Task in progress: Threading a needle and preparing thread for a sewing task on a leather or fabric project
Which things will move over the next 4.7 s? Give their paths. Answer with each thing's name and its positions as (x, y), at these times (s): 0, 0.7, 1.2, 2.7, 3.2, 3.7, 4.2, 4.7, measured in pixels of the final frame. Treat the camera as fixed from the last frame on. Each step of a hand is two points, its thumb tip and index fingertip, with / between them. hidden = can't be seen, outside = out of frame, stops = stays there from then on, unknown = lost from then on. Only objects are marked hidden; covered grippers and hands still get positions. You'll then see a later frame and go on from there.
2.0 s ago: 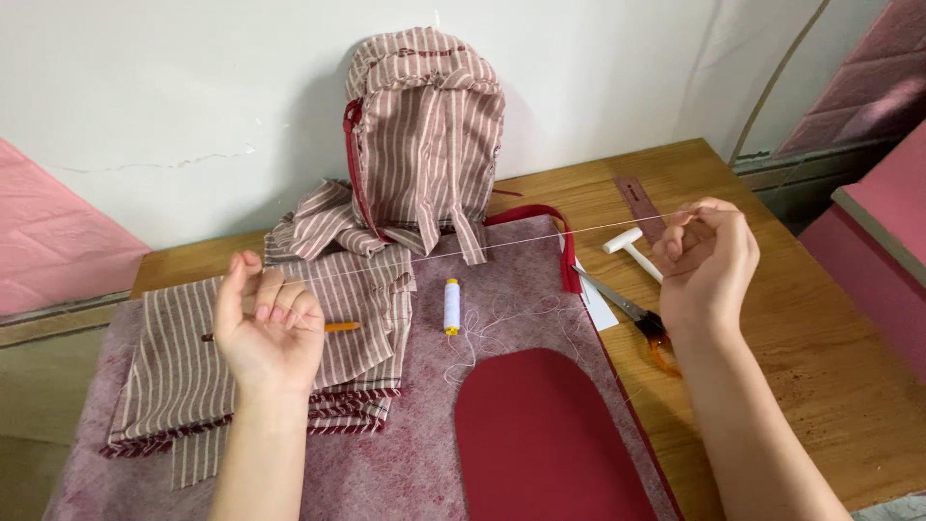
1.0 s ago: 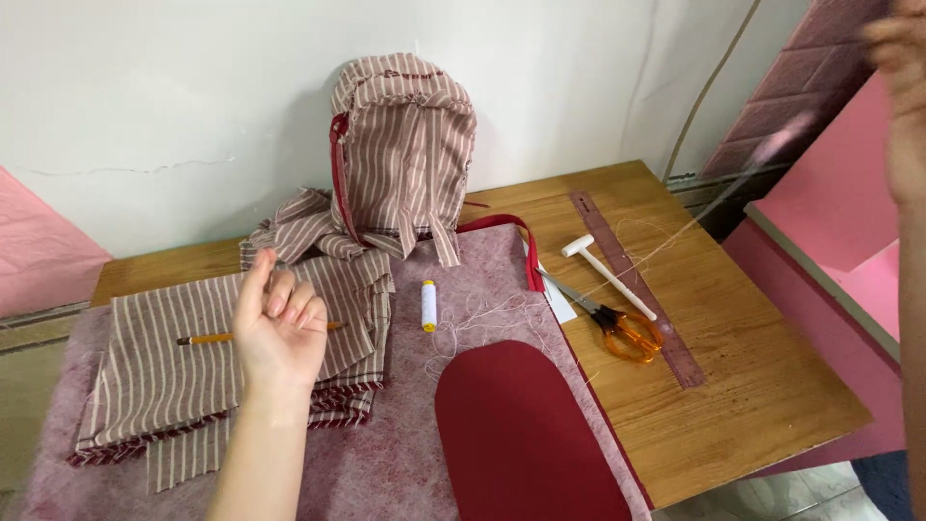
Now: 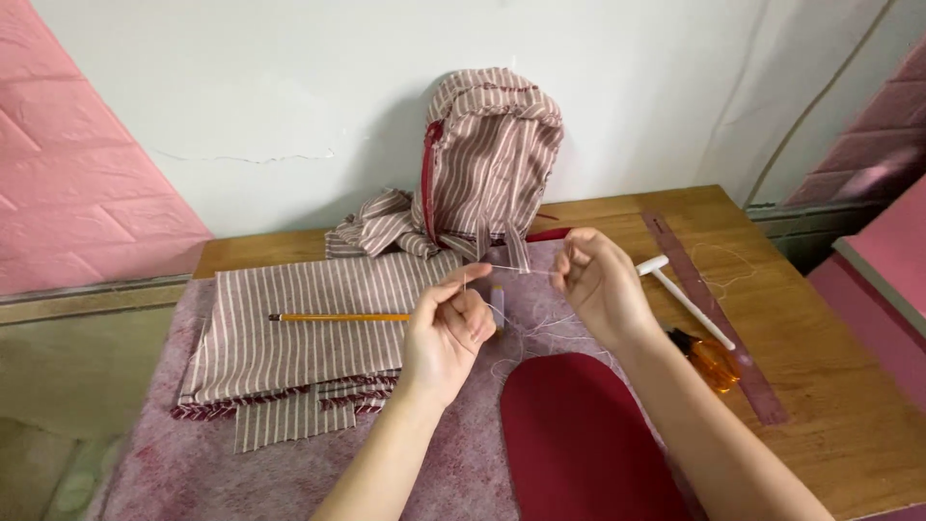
white sewing thread: (521, 271) (494, 298) (494, 293) (484, 299) (487, 287) (495, 293) stops
left hand: (454, 281)/(487, 264) (479, 277)/(483, 258) (493, 290)/(489, 259) (485, 293)/(460, 247) (468, 302)/(463, 249) (464, 309)/(468, 272) (457, 307)/(462, 288) (450, 296)/(446, 271)
right hand: (579, 240)/(570, 239) (502, 305)/(496, 294) (509, 306)/(502, 298) (508, 326)/(497, 331) (520, 310)/(513, 311) (529, 302)/(523, 299) (539, 289)/(534, 284) (533, 289)/(529, 284)

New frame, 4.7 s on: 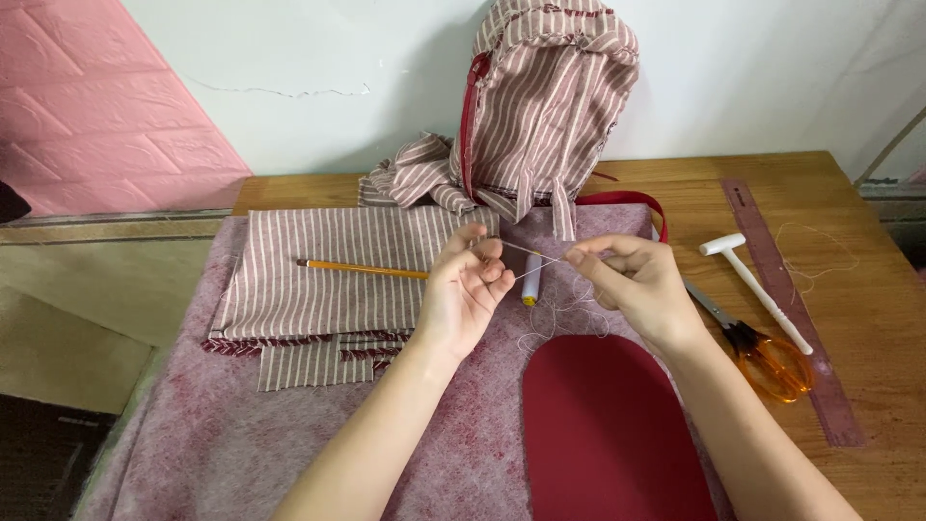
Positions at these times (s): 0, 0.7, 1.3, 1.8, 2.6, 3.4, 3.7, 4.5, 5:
white sewing thread: (535, 259) (541, 261) (550, 255) (549, 266) (556, 246) (613, 247) (667, 235) (566, 277) (573, 272)
left hand: (483, 257)/(481, 230) (487, 259)/(494, 224) (508, 256)/(510, 232) (491, 252)/(492, 224) (529, 265)/(545, 240) (562, 290)/(573, 264) (566, 290)/(580, 289) (546, 275)/(560, 269) (546, 273)/(559, 272)
right hand: (577, 259)/(573, 253) (575, 254)/(569, 260) (583, 245)/(578, 256) (595, 236)/(591, 256) (591, 250)/(577, 233) (676, 208)/(670, 210) (778, 184)/(762, 197) (576, 294)/(571, 284) (598, 271)/(594, 266)

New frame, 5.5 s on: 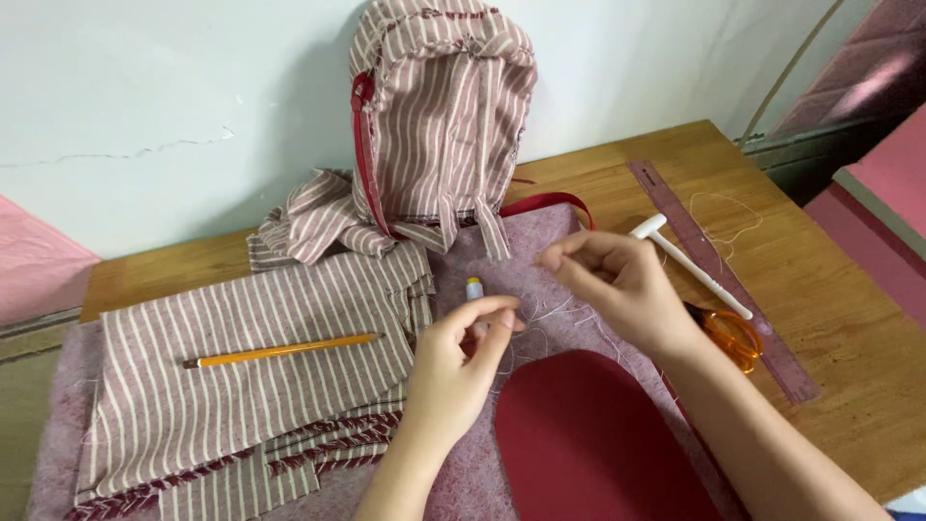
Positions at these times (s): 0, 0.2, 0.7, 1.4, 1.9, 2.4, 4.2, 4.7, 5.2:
white sewing thread: (527, 285) (512, 296) (505, 301) (517, 318) (529, 295) (528, 313) (762, 405) (632, 431) (563, 379)
left hand: (511, 315)/(521, 302) (509, 306)/(519, 291) (495, 300)/(504, 292) (529, 326)/(531, 335) (523, 321)/(527, 320) (524, 324)/(530, 326) (520, 323)/(523, 309) (503, 315)/(531, 322) (507, 309)/(511, 307)
right hand: (548, 263)/(541, 271) (523, 295)/(516, 294) (506, 314)/(500, 312) (517, 312)/(511, 310) (550, 263)/(553, 262) (537, 313)/(530, 306) outside (513, 310)/(515, 317) (527, 289)/(520, 286)

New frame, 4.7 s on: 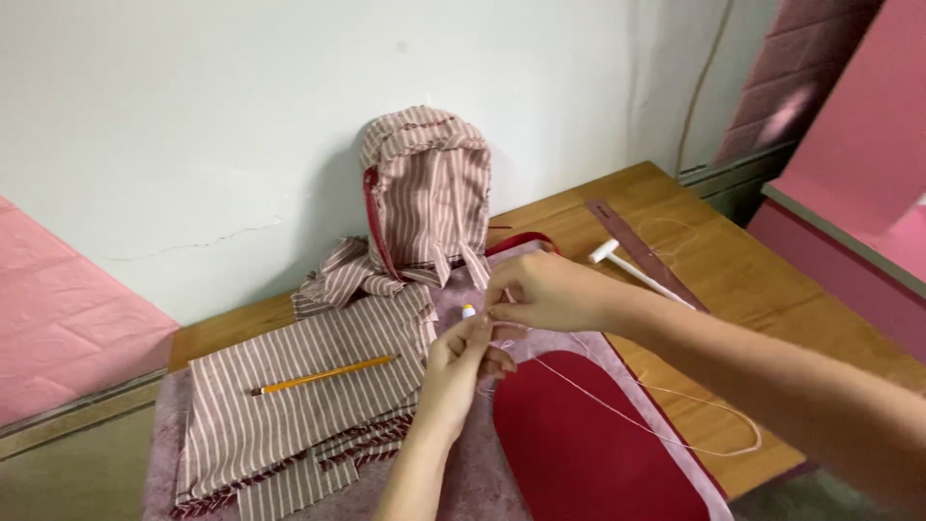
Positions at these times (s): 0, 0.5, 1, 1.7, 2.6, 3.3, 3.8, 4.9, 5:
white sewing thread: (593, 395) (543, 368) (538, 366) (538, 361) (528, 355) (526, 361) stops
left hand: (487, 321)/(511, 326) (494, 320)/(498, 320) (489, 320)/(497, 320) (500, 326)/(504, 320) (491, 321)/(493, 314) (490, 323)/(493, 313) (485, 318)/(490, 312) (493, 322)/(499, 317) (493, 322)/(500, 318)
right hand: (492, 314)/(496, 320) (506, 302)/(500, 300) (511, 304)/(496, 284) (510, 288)/(507, 290) (495, 313)/(489, 305) (496, 308)/(489, 302) (516, 290)/(511, 276) (499, 316)/(488, 312) (500, 317)/(490, 314)

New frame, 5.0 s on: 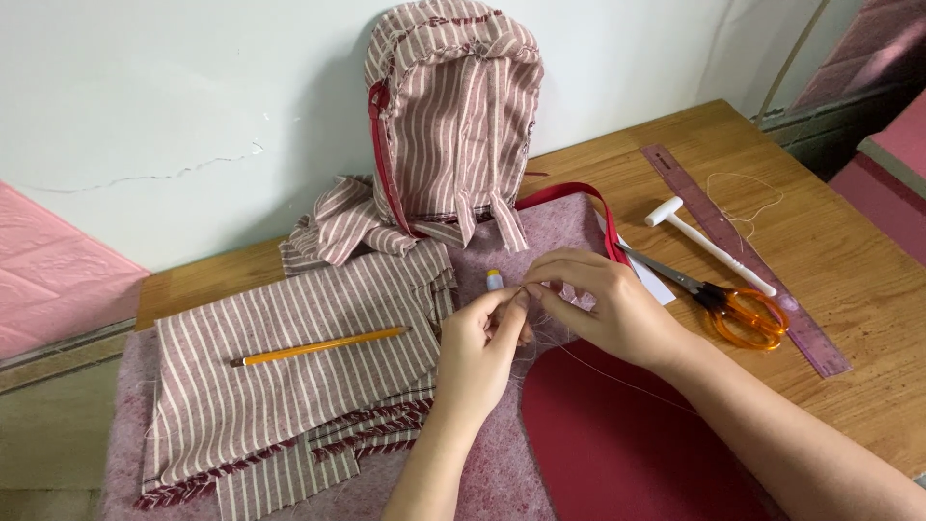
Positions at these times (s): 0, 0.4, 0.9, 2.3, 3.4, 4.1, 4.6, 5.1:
left hand: (525, 297)/(532, 291) (522, 296)/(530, 290) (519, 300)/(526, 298) (512, 286)/(525, 293) (502, 285)/(501, 258) (529, 301)/(538, 294) (524, 299)/(533, 289) (513, 299)/(522, 291)
right hand: (535, 292)/(523, 287) (540, 291)/(527, 287) (539, 295)/(526, 292) (576, 238)/(569, 210) (551, 280)/(546, 278) (552, 270)/(549, 267) (534, 294)/(529, 288) (539, 294)/(530, 285)

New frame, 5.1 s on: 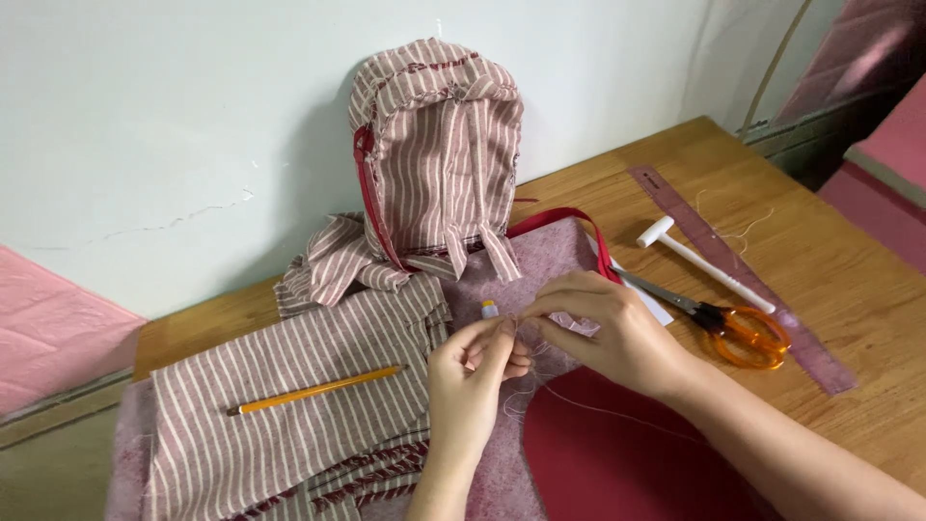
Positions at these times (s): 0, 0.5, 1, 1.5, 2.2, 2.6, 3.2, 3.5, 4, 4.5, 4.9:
white sewing thread: (553, 392) (548, 385) (544, 385) (546, 385) (546, 387) (550, 377) stops
right hand: (533, 325)/(523, 316) (535, 320)/(522, 311) (530, 318)/(513, 319) (525, 322)/(507, 317) (527, 316)/(515, 319) (531, 315)/(514, 292) (538, 303)/(533, 302) (541, 298)/(535, 296) (529, 319)/(523, 315) (532, 327)/(523, 314) (535, 318)/(528, 310)

